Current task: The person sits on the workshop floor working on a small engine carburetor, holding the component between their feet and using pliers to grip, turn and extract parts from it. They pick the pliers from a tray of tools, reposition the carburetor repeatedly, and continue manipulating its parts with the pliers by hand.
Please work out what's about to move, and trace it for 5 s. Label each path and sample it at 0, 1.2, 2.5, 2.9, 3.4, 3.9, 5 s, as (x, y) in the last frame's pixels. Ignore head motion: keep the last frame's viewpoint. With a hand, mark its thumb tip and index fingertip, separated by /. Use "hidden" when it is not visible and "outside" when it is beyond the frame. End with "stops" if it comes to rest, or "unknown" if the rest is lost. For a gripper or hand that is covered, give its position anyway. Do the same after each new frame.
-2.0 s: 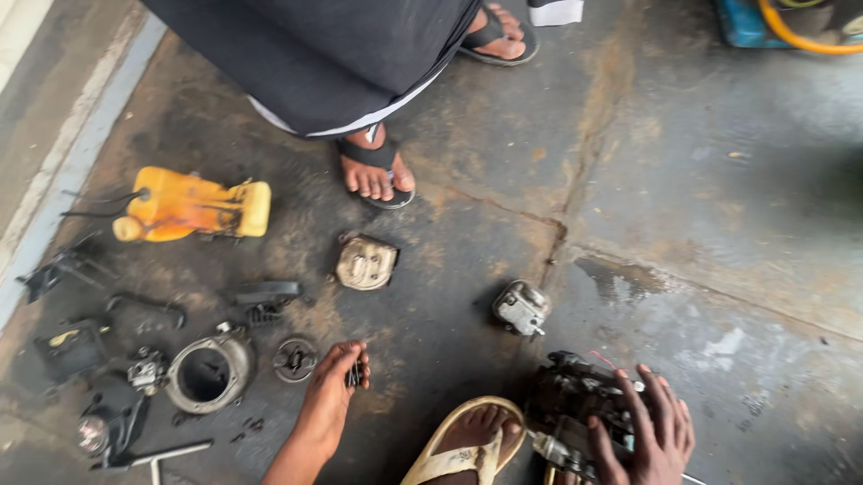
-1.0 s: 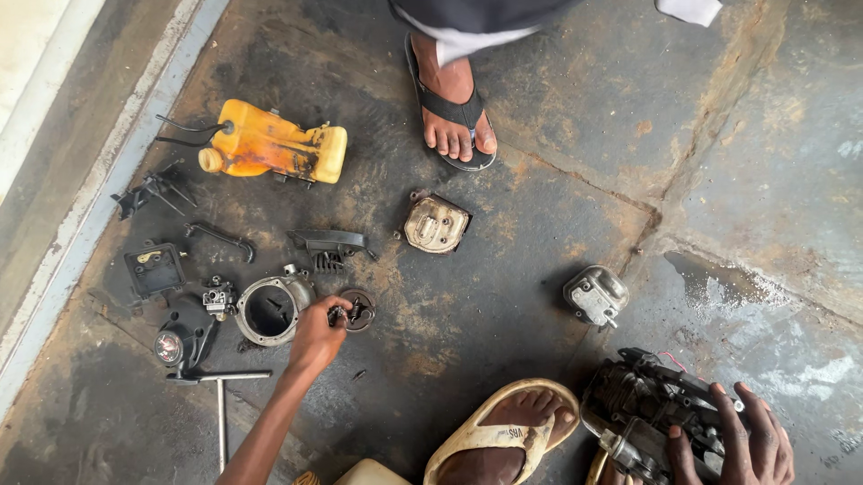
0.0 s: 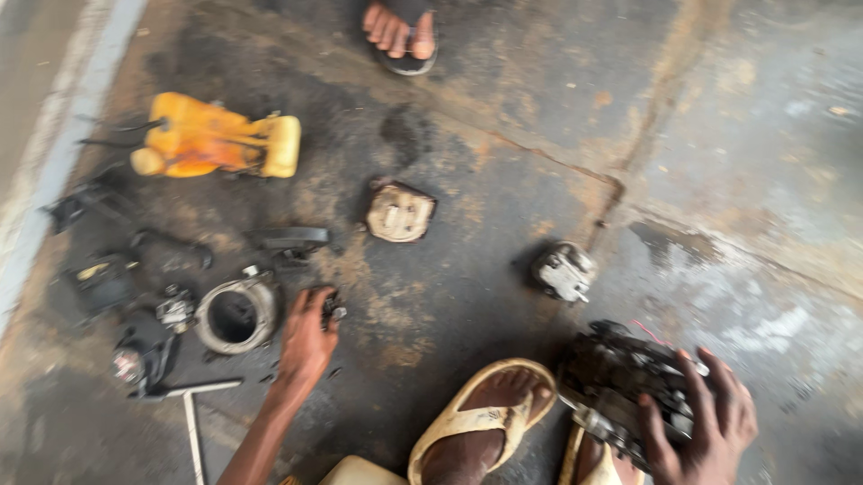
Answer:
small engine cylinder block: (607, 377) (662, 451) outside outside outside outside outside
metal crankcase half: (631, 401) (682, 472) outside outside outside outside (772, 476)
handful of bolts: (333, 311) (300, 350) stops
left hand: (333, 322)/(330, 291) outside/(659, 396) outside outside/(657, 472) outside outside outside
right hand: (644, 401)/(683, 358) outside/(687, 472) outside outside outside outside outside

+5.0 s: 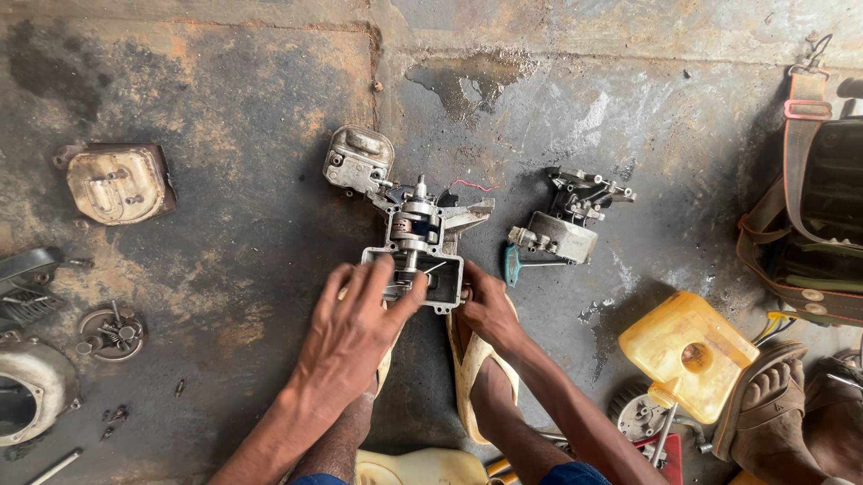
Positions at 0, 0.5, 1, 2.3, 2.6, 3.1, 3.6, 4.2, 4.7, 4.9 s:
small engine cylinder block: (418, 253) (449, 245) (441, 249) (522, 218) (536, 201) (520, 206) (510, 190) (513, 194) (484, 254) (485, 255)
left hand: (384, 313)/(423, 270) (422, 298)/(406, 249) (422, 344)/(387, 283) (494, 297)/(456, 253) (518, 302)/(495, 245) (474, 283)/(455, 251) (468, 260)/(462, 201) (500, 270)/(489, 216) (483, 327)/(465, 281) (483, 327)/(460, 304)
right hand: (461, 304)/(447, 269) (489, 291)/(504, 270) (477, 276)/(505, 215) (574, 260)/(580, 214) (555, 248)/(540, 201) (534, 283)/(498, 245) (551, 259)/(524, 224) (687, 292)/(689, 272) (641, 391)/(644, 372) (681, 401)/(684, 383)

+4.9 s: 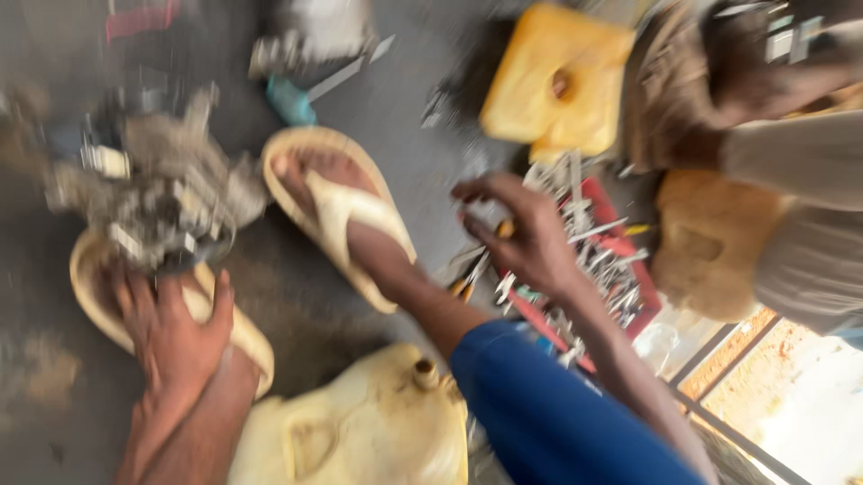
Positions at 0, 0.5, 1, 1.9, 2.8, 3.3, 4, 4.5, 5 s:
small engine cylinder block: (159, 186) (109, 132) stops
long steel socket wrench: hidden (556, 216) (556, 216) (556, 216) (556, 216) (556, 216) (556, 216) (556, 216) (585, 199)
left hand: (234, 265)/(184, 260) (228, 265)/(162, 223) (251, 278)/(179, 228) (270, 273)/(202, 208) (236, 235)/(174, 185) (243, 223)/(184, 174) (265, 206)/(209, 146) (270, 199)/(212, 137) (291, 193)/(227, 119)
right hand: (461, 220)/(458, 197) (589, 319)/(584, 311) (528, 345)/(543, 328) (578, 280)/(580, 275) (511, 269)/(540, 213) (507, 274)/(513, 230) (605, 206)/(663, 181) (635, 206)/(644, 198) (661, 178)/(670, 156)

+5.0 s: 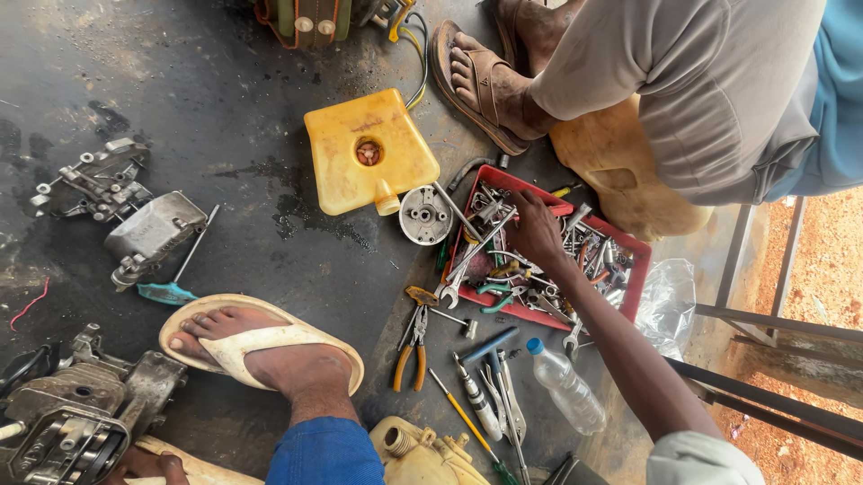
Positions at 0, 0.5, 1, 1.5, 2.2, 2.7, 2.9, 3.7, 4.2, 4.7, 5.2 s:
small hex key: hidden hidden hidden hidden (259, 285) (28, 407) (69, 400) outside outside outside outside
long steel socket wrench: (483, 242) (470, 252) (461, 244) stops
left hand: (172, 437)/(94, 423) (180, 418)/(107, 401) (173, 420)/(103, 401) (169, 419)/(89, 402) outside (12, 433)/(22, 404) (26, 438)/(39, 418) outside outside outside outside
right hand: (496, 217)/(495, 194) (477, 188)/(479, 175) (475, 190)/(477, 182) (473, 187)/(472, 177) (289, 277)/(290, 272) (98, 400)/(98, 394) (131, 392)/(121, 386) (102, 369)/(134, 335) (87, 373)/(123, 344) (92, 379)/(125, 343) (94, 377)/(132, 343)

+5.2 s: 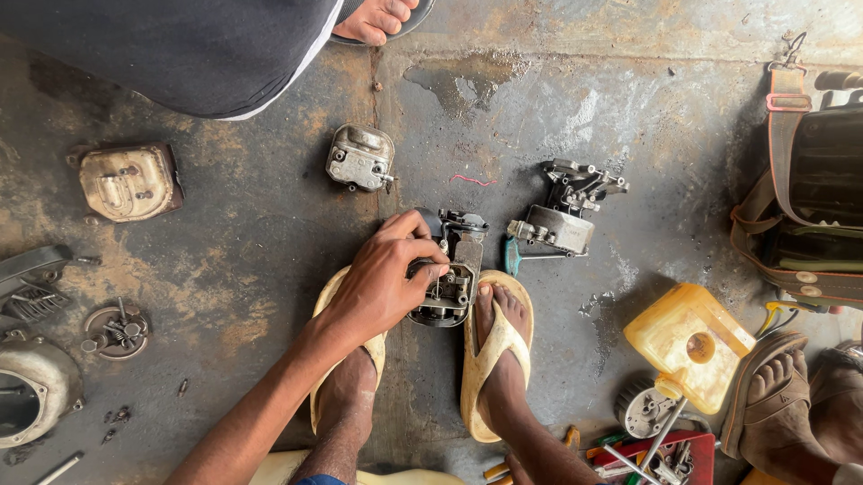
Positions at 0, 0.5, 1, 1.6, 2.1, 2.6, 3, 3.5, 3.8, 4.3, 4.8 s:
yellow-handled pliers: (496, 474) (540, 393) (585, 311) (540, 280) (531, 293) (534, 286) (547, 263) (548, 271) (548, 264) (546, 282) (558, 252)
small hex key: (440, 278) (433, 276) hidden hidden (416, 262) (416, 258) (416, 256) (428, 249) stops
left hand: (445, 272)/(443, 263) (439, 284)/(441, 259) (430, 288)/(436, 255) (418, 279)/(422, 245) (414, 276)/(417, 240) (414, 276)/(418, 238) (413, 275)/(416, 241) (426, 253)/(420, 248) stops
right hand: (485, 298)/(489, 290) (479, 302)/(481, 285) (594, 372)/(568, 292) (517, 306)/(490, 248) (511, 324)/(470, 258) (508, 319)/(473, 253) (519, 304)/(489, 236) (521, 310)/(488, 242) (523, 305)/(491, 241) (528, 322)/(489, 253) (540, 305)/(506, 239)

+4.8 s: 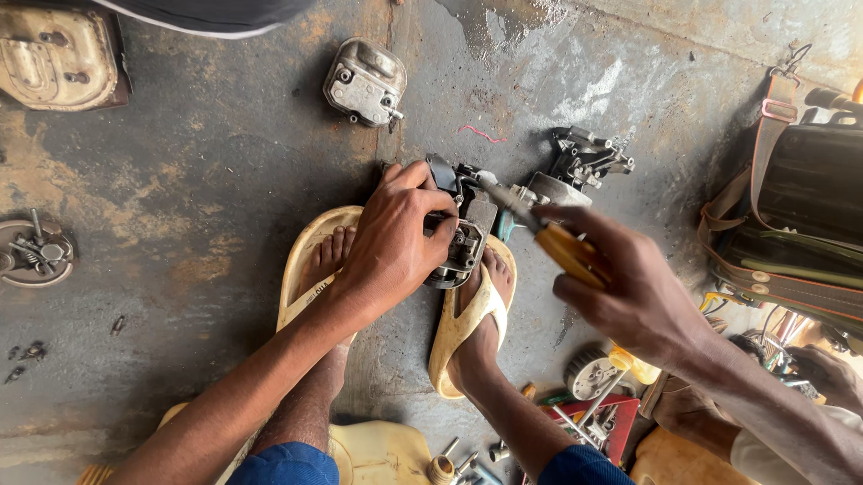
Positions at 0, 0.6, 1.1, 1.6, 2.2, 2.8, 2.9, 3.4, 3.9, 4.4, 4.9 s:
yellow-handled pliers: (542, 228) (546, 244) (532, 257) (558, 230) (543, 261) (539, 253) (574, 211) (563, 222) (521, 272) (548, 255) (517, 275)
left hand: (451, 224)/(448, 216) (452, 223)/(450, 214) (453, 229)/(452, 217) (452, 230)/(448, 225) (453, 230)/(444, 227) (450, 236)/(446, 231) (448, 236)/(445, 231) stops
right hand: (564, 288)/(538, 219) (556, 293)/(538, 224) (555, 308)/(535, 245) (576, 299)/(561, 226) (547, 301)/(544, 237) (550, 305)/(533, 240) (562, 277)/(558, 192) (559, 290)/(552, 214) (552, 320)/(536, 251) (550, 308)/(535, 235) (541, 333)/(516, 264)

